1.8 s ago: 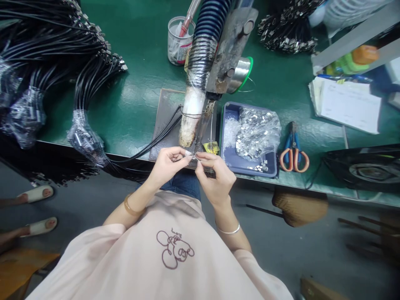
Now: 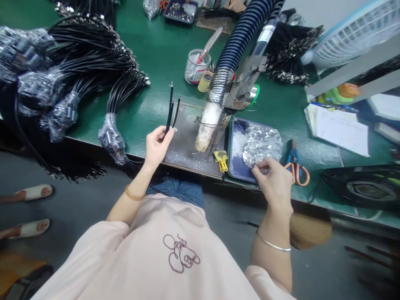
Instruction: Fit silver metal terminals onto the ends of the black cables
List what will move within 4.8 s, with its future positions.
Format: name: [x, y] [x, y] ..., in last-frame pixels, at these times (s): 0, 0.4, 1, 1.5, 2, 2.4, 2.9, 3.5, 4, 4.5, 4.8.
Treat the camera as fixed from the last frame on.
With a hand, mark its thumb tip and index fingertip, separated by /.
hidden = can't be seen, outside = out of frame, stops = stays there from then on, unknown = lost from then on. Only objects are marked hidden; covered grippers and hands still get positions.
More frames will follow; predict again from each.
black cable: [169, 117] [199, 169] [198, 167] [199, 168] [199, 174] [194, 166] [196, 166] [196, 163] [196, 158] stops
thin solder wire strand: [241, 129] [242, 129] [229, 140] [226, 139] [227, 141] [226, 139] [227, 140] [228, 139] [227, 136] stops
left hand: [177, 130]/[176, 134] [213, 176]/[210, 180] [218, 170]/[205, 173] [214, 171]/[204, 180] [207, 175]/[205, 180] [211, 168]/[201, 174] [215, 168]/[207, 173] [212, 167]/[205, 172] [213, 162]/[204, 166] stops
right hand: [254, 167]/[258, 169] [259, 168]/[263, 174] [219, 169]/[216, 171] [212, 170]/[209, 171] [213, 174]/[208, 175] [221, 170]/[217, 170] [220, 171]/[220, 173] [214, 170]/[212, 174] [213, 165]/[210, 169] stops

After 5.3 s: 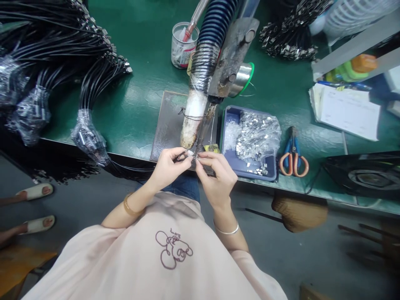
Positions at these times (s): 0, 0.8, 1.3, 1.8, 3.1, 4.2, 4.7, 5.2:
black cable: [181, 157] [183, 168] [179, 166] [180, 161] [181, 159] [181, 178] [182, 172] [181, 168]
thin solder wire strand: [213, 129] [213, 132] [212, 134] [213, 131] [214, 131] [228, 122] [221, 125] [229, 121]
left hand: [196, 158]/[188, 164] [194, 168]/[192, 173] [195, 166]/[187, 177] [196, 162]/[191, 166] [200, 159]/[192, 164] [194, 191]/[189, 189] [198, 178]/[193, 180] [197, 170]/[186, 176]
right hand: [199, 160]/[195, 164] [200, 162]/[202, 166] [199, 165]/[197, 170] [202, 166]/[201, 168] [198, 166]/[196, 171] [233, 156]/[232, 160] [224, 153]/[223, 154] [234, 156]/[235, 159]

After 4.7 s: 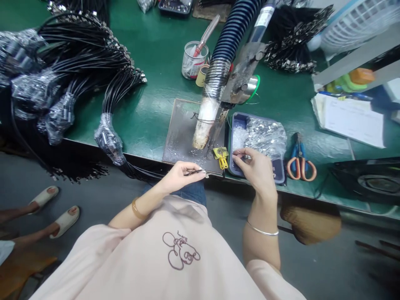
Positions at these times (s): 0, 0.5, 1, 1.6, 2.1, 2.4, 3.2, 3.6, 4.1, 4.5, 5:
black cable: [194, 172] [194, 167] [193, 169] [195, 169] [195, 170] [194, 170] [195, 172] [194, 171] [190, 163] [192, 159] [193, 158]
thin solder wire strand: [229, 129] [237, 125] [238, 127] [227, 135] [226, 136] [225, 136] [224, 139] [225, 138] [227, 141] [225, 133] [224, 132]
left hand: [210, 177]/[205, 180] [210, 169]/[199, 175] [202, 169]/[194, 174] [203, 168]/[195, 175] [202, 169]/[196, 175] [202, 169]/[196, 176] [203, 172]/[196, 177] [206, 173]/[200, 180] [206, 165]/[203, 168] [207, 159]/[205, 164] [204, 160]/[204, 163]
right hand: [233, 156]/[232, 157] [243, 158]/[244, 162] [249, 159]/[245, 159] [213, 164]/[209, 172] [212, 165]/[209, 174] [212, 164]/[209, 173] [207, 165]/[208, 179] [213, 166]/[213, 177] [230, 167]/[231, 171] [210, 164]/[208, 168] [210, 163]/[209, 167]

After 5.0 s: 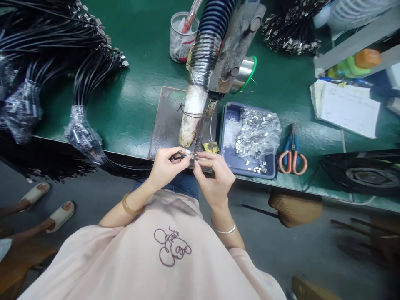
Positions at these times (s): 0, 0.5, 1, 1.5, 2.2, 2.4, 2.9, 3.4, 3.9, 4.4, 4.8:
black cable: [179, 156] [181, 166] [151, 139] [187, 173] [181, 167] [180, 165] [182, 166] [180, 167] [179, 168] [178, 165] [178, 163]
thin solder wire strand: [212, 127] [213, 132] [235, 121] [235, 127] [212, 128] [212, 128] [210, 129] [208, 130] stops
left hand: [191, 158]/[191, 160] [194, 167]/[192, 171] [160, 146]/[157, 152] [198, 176]/[193, 182] [199, 172]/[189, 173] [197, 168]/[189, 170] [194, 167]/[192, 169] [194, 167]/[184, 180] [193, 170]/[191, 169] [198, 169]/[192, 168] [197, 165]/[191, 168]
right hand: [197, 161]/[195, 166] [201, 168]/[197, 172] [244, 156]/[252, 166] [248, 161]/[252, 163] [201, 164]/[199, 168] [200, 165]/[198, 168] [196, 166]/[197, 170] [196, 168]/[194, 166] [207, 163]/[204, 167] [200, 171]/[199, 174] [202, 166]/[201, 169]

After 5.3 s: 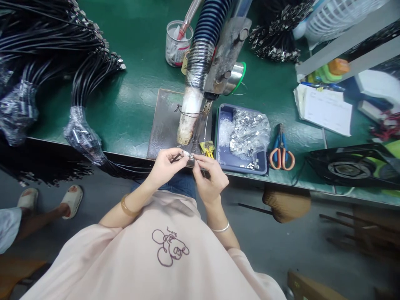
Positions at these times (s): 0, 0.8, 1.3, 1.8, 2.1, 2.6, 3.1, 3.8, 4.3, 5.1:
black cable: [178, 157] [178, 155] [179, 155] [179, 158] [178, 160] [178, 157] [178, 156] [178, 165] stops
thin solder wire strand: [206, 128] [207, 127] [207, 126] [207, 128] [211, 132] [209, 127] [209, 127] [208, 129] [209, 133] [216, 125]
left hand: [196, 158]/[188, 163] [195, 155]/[188, 159] [192, 157]/[188, 159] [192, 161]/[189, 163] [193, 163]/[188, 165] [191, 157]/[187, 161] [189, 157]/[189, 159] [189, 162]/[184, 173] [190, 167]/[191, 170] [193, 167]/[189, 168]
right hand: [196, 162]/[192, 165] [196, 158]/[193, 160] [196, 157]/[192, 158] [200, 167]/[196, 170] [219, 171]/[220, 170] [196, 159]/[193, 163] [194, 159]/[191, 165] [198, 160]/[197, 165] [190, 168]/[190, 173] [222, 153]/[224, 157]

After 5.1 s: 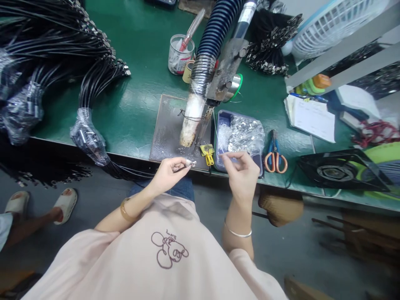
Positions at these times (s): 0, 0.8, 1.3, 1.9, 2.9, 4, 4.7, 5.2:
black cable: [180, 166] [184, 169] [184, 169] [184, 169] [183, 169] [178, 162] [180, 156] [181, 162]
thin solder wire strand: [216, 129] [211, 135] stops
left hand: [195, 168]/[190, 169] [186, 170]/[185, 170] [184, 172]/[184, 171] [186, 171]/[185, 171] [188, 172]/[184, 173] [191, 164]/[190, 166] [190, 157]/[190, 159] [190, 163]/[188, 167]
right hand: [222, 155]/[223, 159] [197, 165]/[195, 166] [197, 165]/[194, 166] [196, 167]/[195, 162] [200, 167]/[197, 165] [209, 165]/[209, 166] [196, 159]/[195, 162] [200, 166]/[198, 169]

